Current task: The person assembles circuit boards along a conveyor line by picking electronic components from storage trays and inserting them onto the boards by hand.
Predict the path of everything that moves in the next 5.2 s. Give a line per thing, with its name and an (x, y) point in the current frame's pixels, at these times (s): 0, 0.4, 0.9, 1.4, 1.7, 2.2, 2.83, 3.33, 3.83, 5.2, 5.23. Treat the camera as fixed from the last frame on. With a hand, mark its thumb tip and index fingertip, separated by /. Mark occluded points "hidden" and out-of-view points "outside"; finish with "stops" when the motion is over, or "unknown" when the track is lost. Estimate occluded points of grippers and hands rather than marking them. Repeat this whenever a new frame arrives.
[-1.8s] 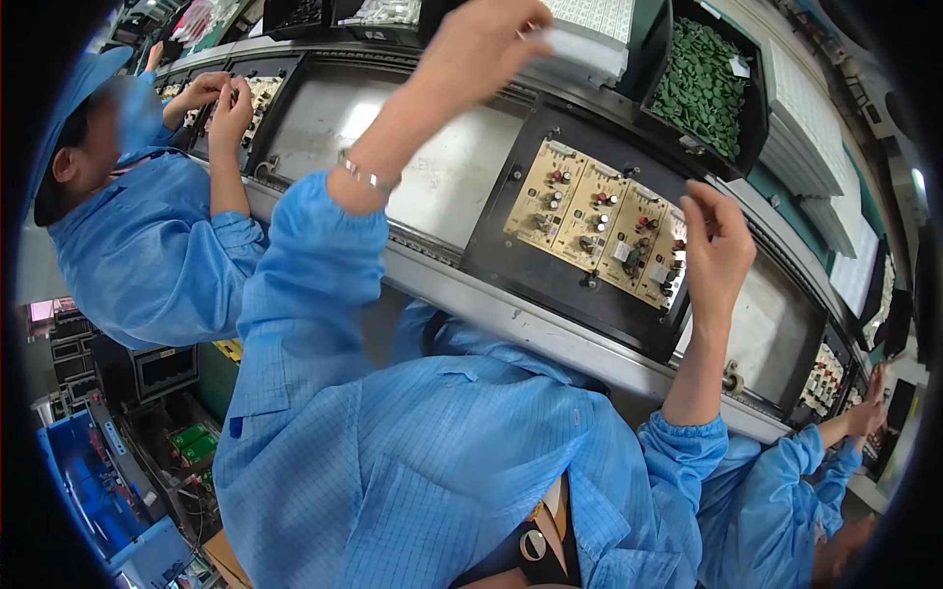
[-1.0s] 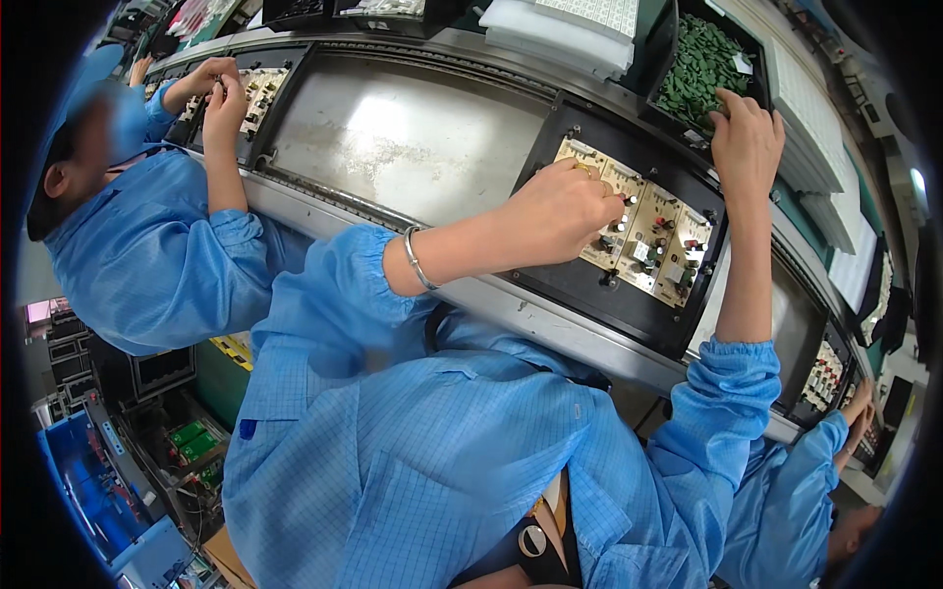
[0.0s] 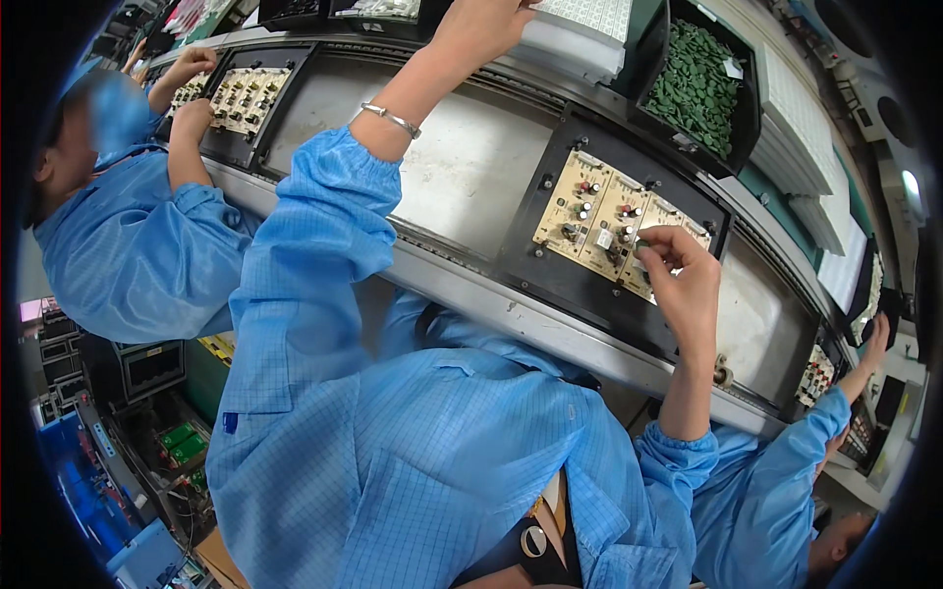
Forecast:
small green component: (641, 243) (624, 248) (623, 254) (633, 262) (633, 262) (633, 262) (633, 262) hidden hidden hidden hidden
white box-shaped component: hidden hidden (531, 20) (583, 227) (588, 234) (570, 221) (570, 221) (570, 221) (570, 221) hidden hidden
small green component: hidden hidden hidden hidden hidden hidden (677, 94) (601, 223) (587, 235) hidden hidden
left hand: (525, 12)/(528, 2) (525, 16)/(526, 5) (534, 30)/(533, 6) (573, 229)/(584, 217) (575, 233)/(585, 223) (567, 179)/(578, 172) (551, 176)/(562, 170) (543, 179)/(551, 175) (534, 175)/(545, 170) (492, 10)/outside (492, 10)/outside
right hand: (644, 248)/(646, 236) (634, 249)/(635, 237) (634, 253)/(635, 241) (664, 235)/(665, 212) (706, 169)/(710, 151) (690, 110)/(684, 92) (684, 95)/(679, 80) (610, 228)/(613, 218) (600, 233)/(598, 222) (595, 236)/(609, 240) (596, 235)/(611, 239)

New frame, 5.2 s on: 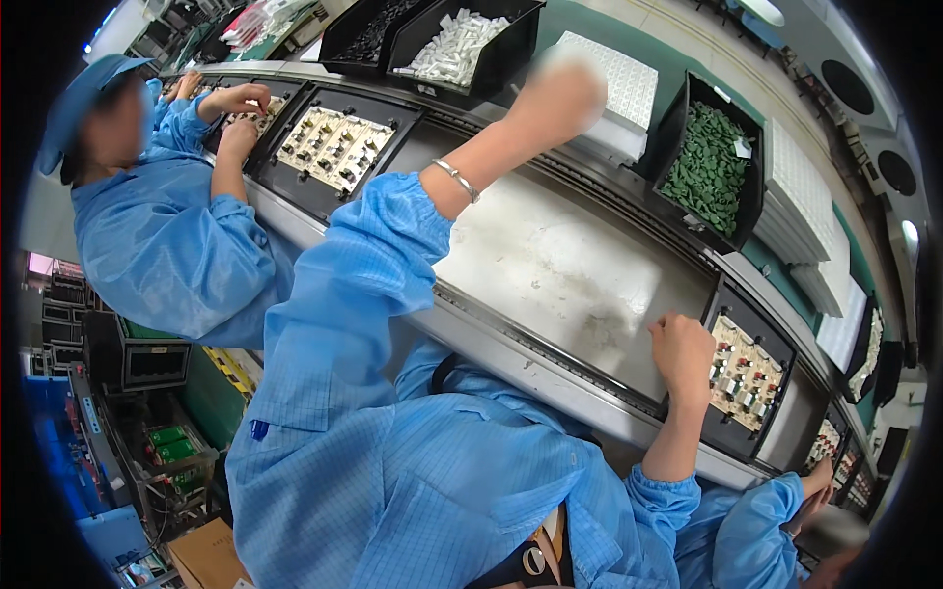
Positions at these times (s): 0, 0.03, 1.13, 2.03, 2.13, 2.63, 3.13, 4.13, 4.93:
white box-shaped component: hidden hidden (367, 212) (390, 233) (386, 237) (342, 169) (348, 163) (360, 152) (360, 152)
white box-shaped component: hidden hidden (601, 309) (557, 279) (526, 257) (439, 207) (430, 197) (414, 179) (343, 145)
left hand: (594, 108)/(601, 94) (594, 107)/(601, 94) (365, 224)/(362, 202) (385, 243)/(385, 219) (380, 246)/(382, 221) (337, 176)/(340, 157) (350, 166)/(361, 156) (319, 143)/(337, 126) (313, 108)/(324, 85)
right hand: (650, 328)/(659, 331) (650, 327)/(661, 330) (600, 314)/(605, 304) (557, 290)/(565, 278) (528, 268)/(536, 255) (438, 215)/(446, 205) unknown

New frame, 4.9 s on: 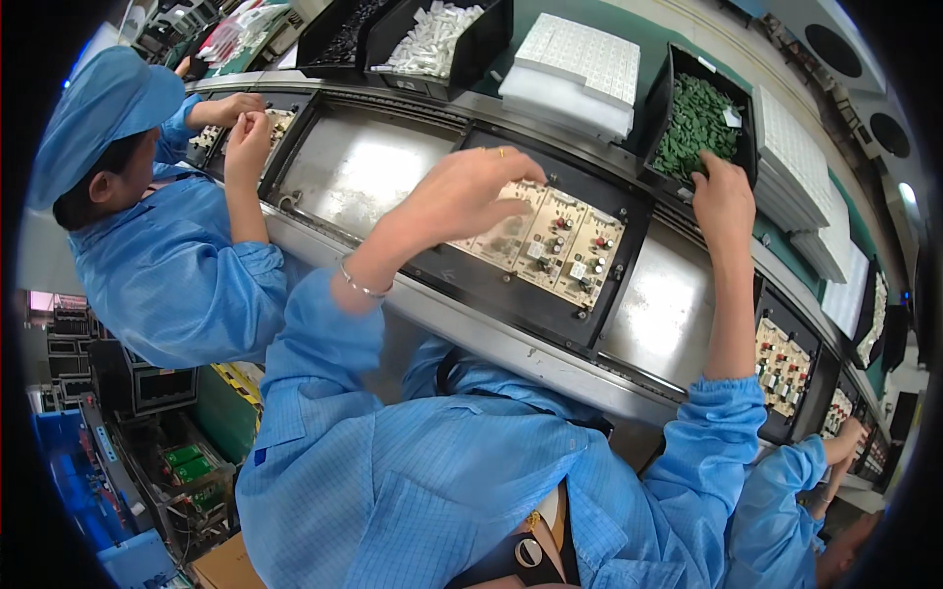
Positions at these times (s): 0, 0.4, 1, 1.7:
small green component: hidden (700, 145) (599, 266) (591, 268)
left hand: (522, 210)/(534, 178) (573, 99)/(578, 75) (584, 91)/(580, 73) (531, 123)/(528, 105)
right hand: (703, 168)/(702, 153) (706, 159)/(703, 141) (611, 273)/(609, 261) (601, 266)/(600, 257)

